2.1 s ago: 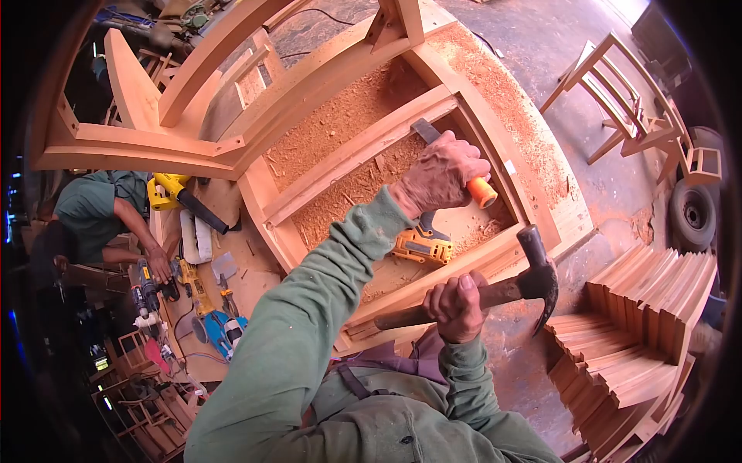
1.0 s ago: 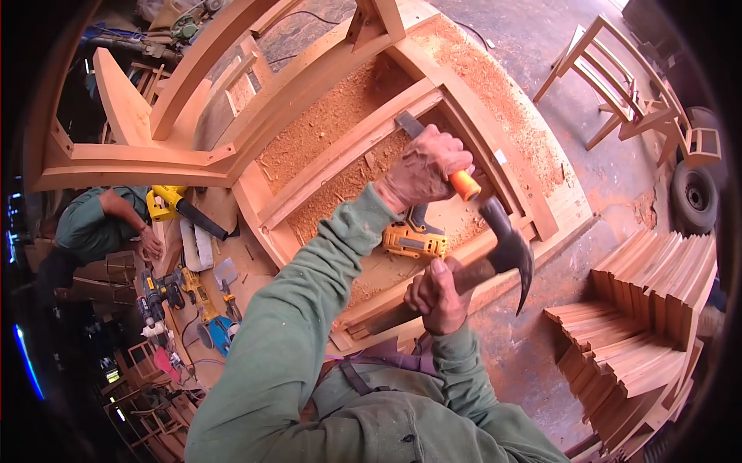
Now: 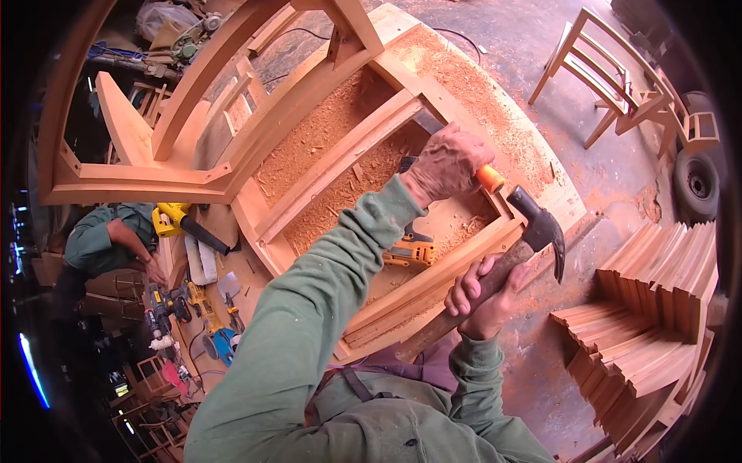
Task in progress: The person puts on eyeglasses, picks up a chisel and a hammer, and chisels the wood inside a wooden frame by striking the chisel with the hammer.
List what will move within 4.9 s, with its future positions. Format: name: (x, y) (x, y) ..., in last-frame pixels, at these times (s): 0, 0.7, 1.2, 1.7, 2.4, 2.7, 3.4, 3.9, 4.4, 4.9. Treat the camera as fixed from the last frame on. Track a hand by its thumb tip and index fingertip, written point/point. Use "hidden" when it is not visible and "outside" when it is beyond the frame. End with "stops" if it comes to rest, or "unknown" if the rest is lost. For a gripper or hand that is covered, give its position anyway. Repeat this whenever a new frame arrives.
chisel with orange handle: (460, 152) (461, 140) (460, 136) (453, 132) (454, 133) (457, 157) (446, 149) (444, 151) (443, 148) (437, 162)
claw hammer with wooden handle: (493, 279) (493, 258) (503, 257) (488, 244) (488, 254) (490, 278) (468, 267) (477, 282) (475, 262) (461, 285)
left hand: (490, 167)/(479, 164) (493, 148)/(482, 147) (492, 145)/(486, 143) (491, 148)/(484, 144) (485, 145)/(476, 141) (488, 174)/(478, 170) (478, 161)/(468, 158) (474, 169)/(468, 162) (472, 162)/(461, 160) (470, 171)/(458, 172)
right hand: (533, 266)/(485, 270) (534, 243)/(486, 246) (543, 240)/(494, 248) (518, 219)/(478, 238) (523, 239)/(477, 246) (531, 262)/(481, 267) (509, 253)/(459, 260) (521, 278)/(467, 271) (513, 252)/(465, 260) (499, 274)/(449, 279)

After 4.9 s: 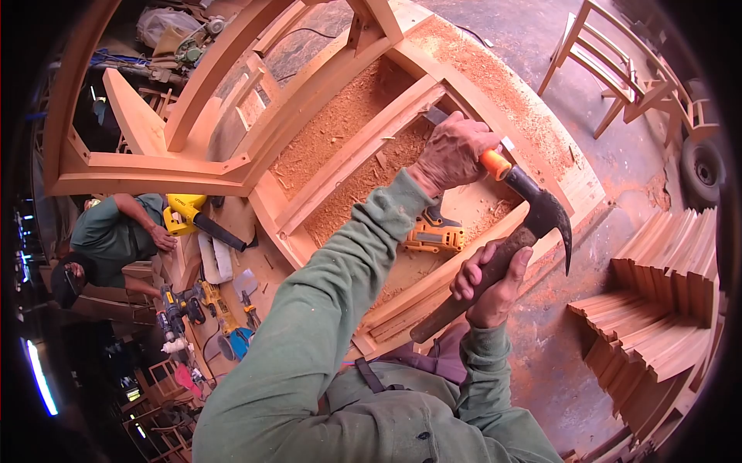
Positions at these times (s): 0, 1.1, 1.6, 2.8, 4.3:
chisel with orange handle: (467, 142) (458, 138) (459, 138) (451, 151) (438, 162)
claw hammer with wooden handle: (499, 264) (490, 252) (502, 264) (472, 270) (464, 293)
left hand: (500, 151)/(488, 152) (494, 152)/(482, 151) (490, 152)/(482, 149) (481, 164)/(470, 163) (471, 175)/(453, 175)
right hand: (536, 250)/(485, 259) (524, 238)/(478, 249) (542, 245)/(495, 250) (511, 256)/(465, 261) (503, 289)/(455, 282)

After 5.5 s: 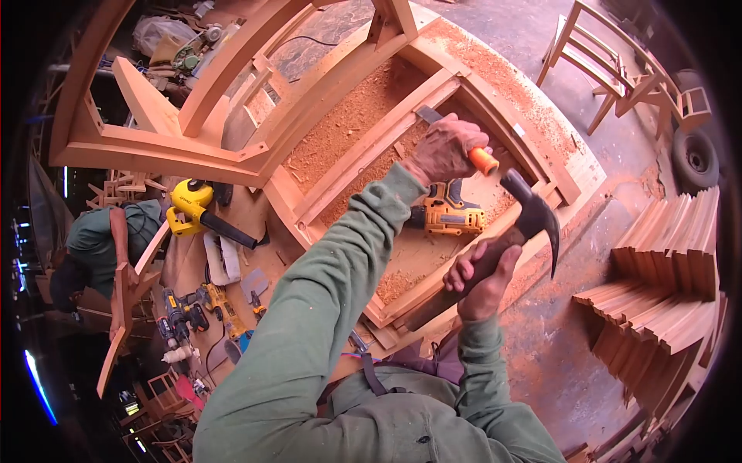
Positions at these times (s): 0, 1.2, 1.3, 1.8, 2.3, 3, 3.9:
chisel with orange handle: (458, 140) (465, 136) (464, 134) (464, 133) (457, 156) stops
claw hammer with wooden handle: (488, 259) (506, 255) (501, 252) (498, 245) (492, 263) (490, 258) (492, 264)
left hand: (491, 154)/(474, 152) (496, 154)/(479, 148) (496, 149)/(479, 144) (492, 153)/(476, 146) (482, 174)/(473, 167) (481, 171)/(470, 165) (475, 178)/(470, 168)
right hand: (524, 247)/(479, 255) (535, 254)/(486, 254) (526, 247)/(479, 250) (526, 241)/(481, 244) (518, 256)/(474, 267) (518, 253)/(473, 261) (519, 262)/(476, 263)

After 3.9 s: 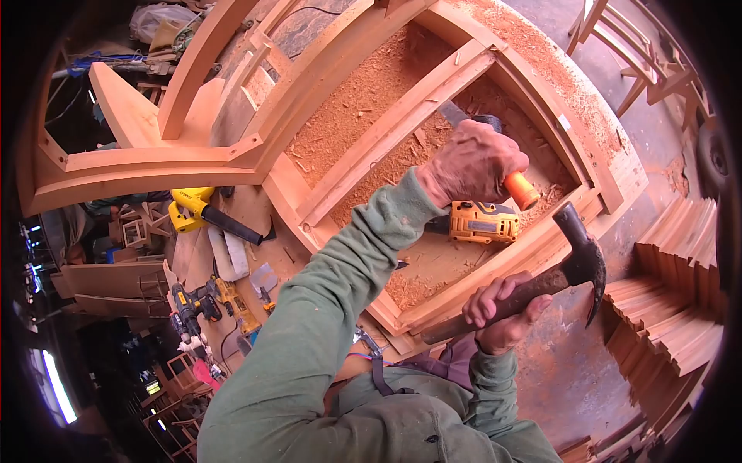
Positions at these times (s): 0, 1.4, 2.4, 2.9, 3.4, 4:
chisel with orange handle: (489, 155) (486, 154) (473, 160) (473, 161) (470, 150) (466, 170)
claw hammer with wooden handle: (525, 295) (518, 327) (491, 300) (499, 325) (493, 295) (488, 313)
left hand: (514, 184)/(508, 171) (523, 173)/(509, 168) (502, 183)/(496, 174) (499, 185)/(495, 177) (501, 175)/(495, 164) (496, 193)/(490, 184)
right hand: (556, 298)/(507, 290) (497, 315)/(494, 301) (529, 300)/(474, 296) (542, 335)/(487, 314) (533, 287)/(479, 287) (528, 314)/(471, 305)

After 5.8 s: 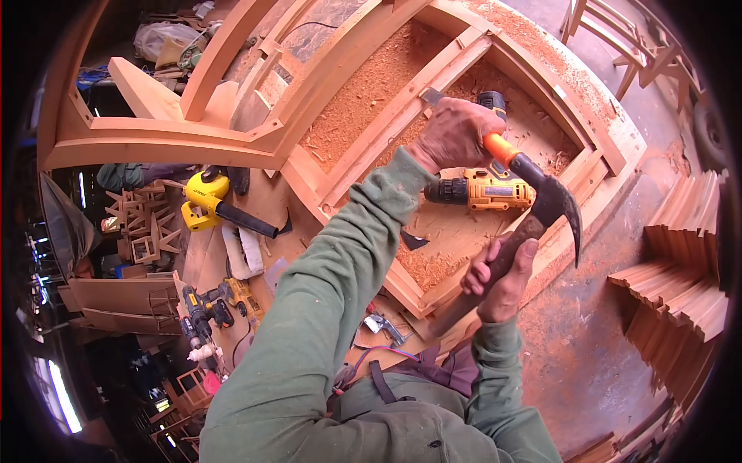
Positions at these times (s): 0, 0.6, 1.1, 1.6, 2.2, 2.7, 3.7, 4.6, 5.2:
chisel with orange handle: (470, 126) (483, 133) (473, 118) (433, 188) (459, 152) (355, 304) (385, 318) (409, 327) (370, 249)
claw hammer with wooden handle: (510, 252) (503, 287) (512, 251) (490, 292) (488, 298) (504, 324) (472, 257) (462, 274) (447, 330)
left hand: (503, 135)/(492, 133) (512, 152)/(500, 144) (505, 132)/(496, 129) (474, 189)/(452, 194) (495, 170)/(483, 160) (391, 303)/(386, 280) (418, 317)/(403, 300) (424, 336)/(412, 322) (397, 269)/(393, 256)
right hand: (538, 239)/(491, 251) (535, 279)/(488, 286) (548, 233)/(498, 247) (517, 285)/(474, 295) (521, 287)/(472, 296) (488, 298)/(493, 310) (468, 281)/(467, 250) (466, 291)/(465, 260) (442, 349)/(437, 297)

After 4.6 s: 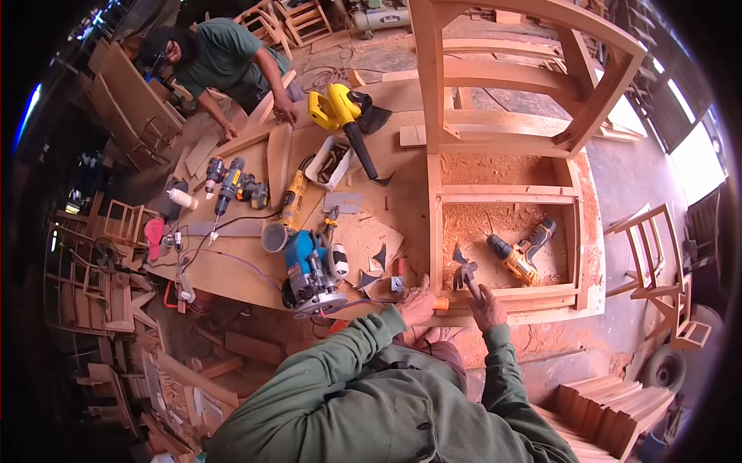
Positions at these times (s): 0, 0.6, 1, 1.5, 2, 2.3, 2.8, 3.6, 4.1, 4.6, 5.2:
chisel with orange handle: (422, 301) (465, 237) (523, 239) (534, 234) (535, 233) (535, 233) (536, 231) (535, 228) (536, 226) (522, 239) (525, 234)
claw hammer with wooden handle: (475, 292) (508, 286) (492, 298) (501, 303) (510, 304) (513, 299) (514, 306) (516, 293) (512, 293) (508, 313) (502, 307)
left hand: (428, 312)/(425, 300) (473, 256)/(473, 250) (518, 256)/(526, 252) (537, 254)/(537, 246) (540, 251)/(540, 244) (540, 252)/(541, 245) (544, 248)/(541, 242) (537, 248)/(540, 242) (541, 243)/(541, 238) (534, 257)/(527, 251) (529, 253)/(530, 246)
right hand: (471, 303)/(482, 286) (510, 288)/(505, 273) (503, 306)/(477, 295) (511, 312)/(486, 299) (524, 315)/(499, 296) (531, 309)/(503, 295) (531, 319)/(506, 300) (534, 303)/(506, 294) (529, 297)/(500, 289) (520, 321)/(500, 306) (519, 316)/(494, 302)

